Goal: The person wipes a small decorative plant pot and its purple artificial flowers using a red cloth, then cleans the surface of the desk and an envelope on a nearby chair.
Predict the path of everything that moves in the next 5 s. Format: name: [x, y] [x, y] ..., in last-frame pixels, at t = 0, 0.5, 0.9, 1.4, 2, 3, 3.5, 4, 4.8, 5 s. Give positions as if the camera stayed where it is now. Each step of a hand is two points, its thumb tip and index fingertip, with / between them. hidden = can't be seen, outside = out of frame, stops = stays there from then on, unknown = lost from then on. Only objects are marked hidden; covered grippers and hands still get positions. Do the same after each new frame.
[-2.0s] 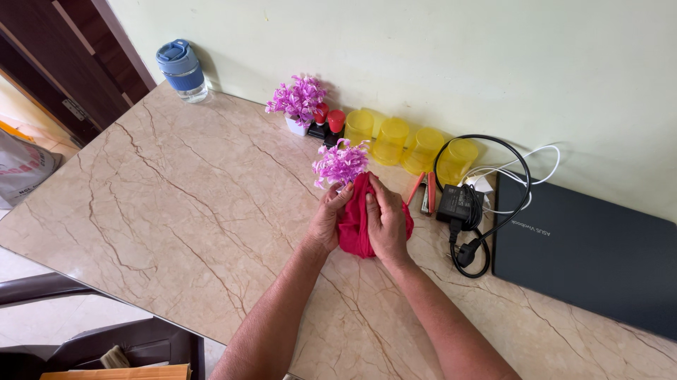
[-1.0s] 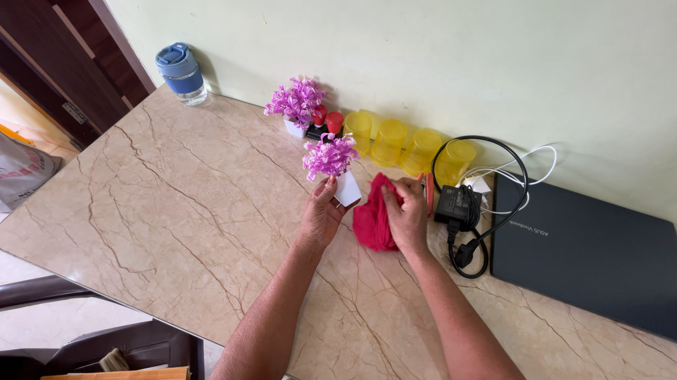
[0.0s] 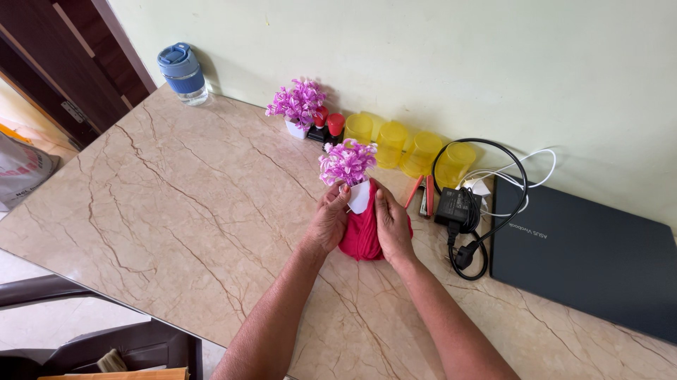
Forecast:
small white pot with purple artificial flowers: [350, 172] [354, 173] [345, 169] [349, 173] [327, 182] [249, 148] [249, 115] [249, 98] [264, 100] [263, 99]
red cloth: [362, 229] [362, 232] [362, 230] [360, 234] [349, 246] [338, 206] [333, 186] stops
left hand: [346, 187]/[353, 180] [350, 186]/[358, 183] [351, 189]/[354, 182] [360, 201]/[356, 183] [343, 209]/[333, 192] [271, 167]/[246, 156] [270, 132]/[249, 120] [268, 114]/[247, 107] [279, 118]/[259, 109] [276, 117]/[262, 110]
right hand: [378, 192]/[368, 181] [374, 191]/[374, 187] [359, 202]/[371, 180] [371, 196]/[368, 191] [343, 216]/[344, 209] [290, 193]/[281, 178] [284, 168]/[283, 155] [285, 165]/[284, 151] [289, 162]/[289, 151] [290, 162]/[289, 152]

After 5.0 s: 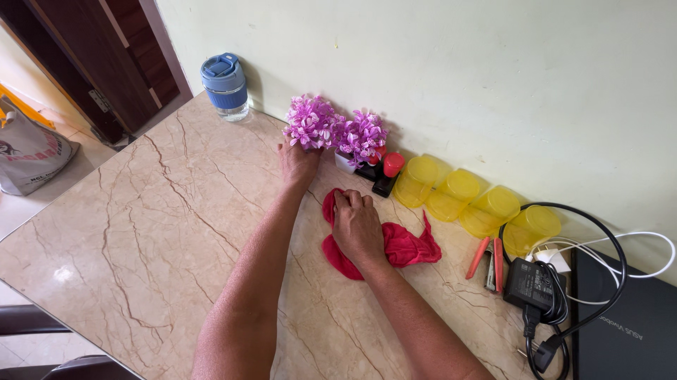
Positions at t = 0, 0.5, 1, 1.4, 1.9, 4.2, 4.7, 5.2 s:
small white pot with purple artificial flowers: [312, 123] [311, 122] [314, 141] stops
red cloth: [388, 242] [390, 241] [391, 243] [382, 240] [362, 232] [387, 370] [393, 372] [395, 375]
left hand: [324, 147]/[310, 136] [322, 150]/[301, 129] [316, 171]/[295, 150] [304, 179]/[296, 166] [297, 180]/[296, 173] unknown
right hand: [336, 209]/[337, 196] [343, 208]/[343, 190] [344, 208]/[344, 189] [335, 212]/[337, 190] [305, 208]/[306, 187] [325, 356]/[326, 324] [332, 359]/[330, 332] [327, 364]/[326, 332]

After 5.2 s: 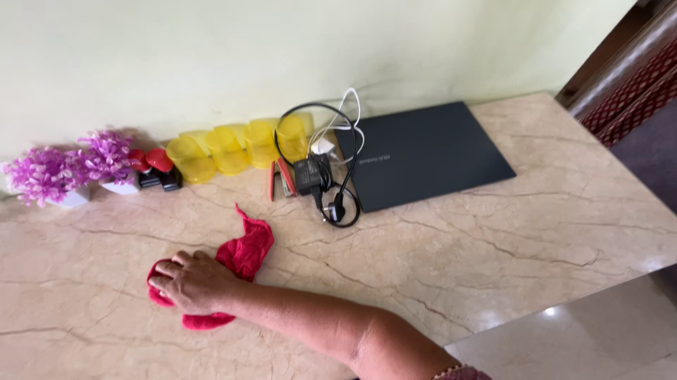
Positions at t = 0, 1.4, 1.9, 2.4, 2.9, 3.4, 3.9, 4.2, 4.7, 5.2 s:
red cloth: [226, 266] [153, 325] [101, 371] outside outside outside outside outside outside outside
left hand: [73, 220]/[36, 206] outside outside outside outside outside outside outside outside outside
right hand: [163, 298]/[149, 282] outside outside outside outside outside outside outside outside outside

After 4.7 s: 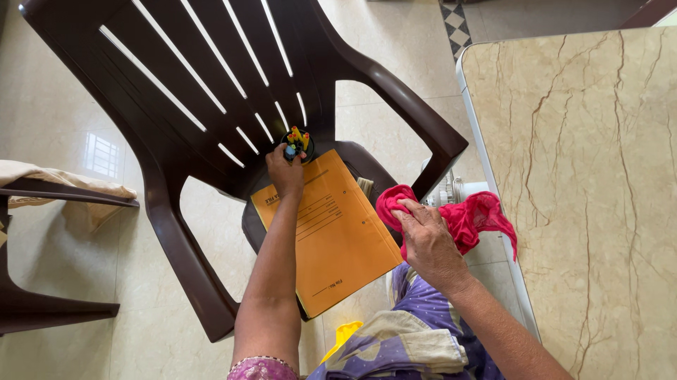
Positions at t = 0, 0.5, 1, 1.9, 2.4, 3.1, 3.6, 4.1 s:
red cloth: [450, 220] [439, 221] [403, 229] [389, 252] stops
blue and black highlighter: [289, 152] [289, 153] [298, 151] [625, 354] outside outside outside outside
left hand: [297, 155]/[285, 145] [294, 152]/[288, 150] [297, 146]/[291, 142] [577, 301]/[568, 267] outside outside outside outside/[644, 364]
right hand: [406, 230]/[396, 208] [405, 233]/[392, 208] [393, 234]/[386, 218] [544, 329]/[571, 296] outside outside outside outside/[651, 359]

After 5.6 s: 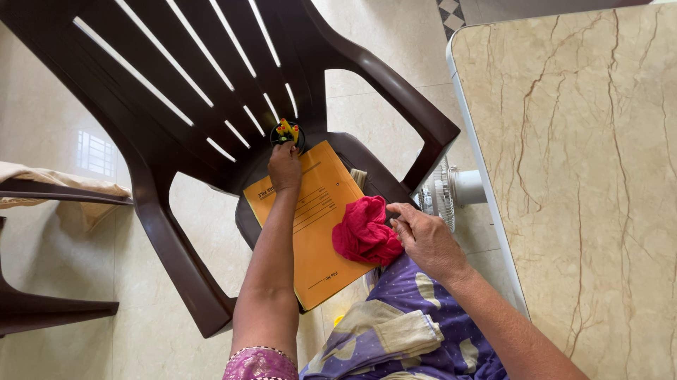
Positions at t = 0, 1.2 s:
pen with pink end: [286, 144] [526, 273]
left hand: [295, 147]/[294, 145] [543, 291]/[530, 274]
right hand: [391, 223]/[386, 210] [507, 294]/[509, 287]

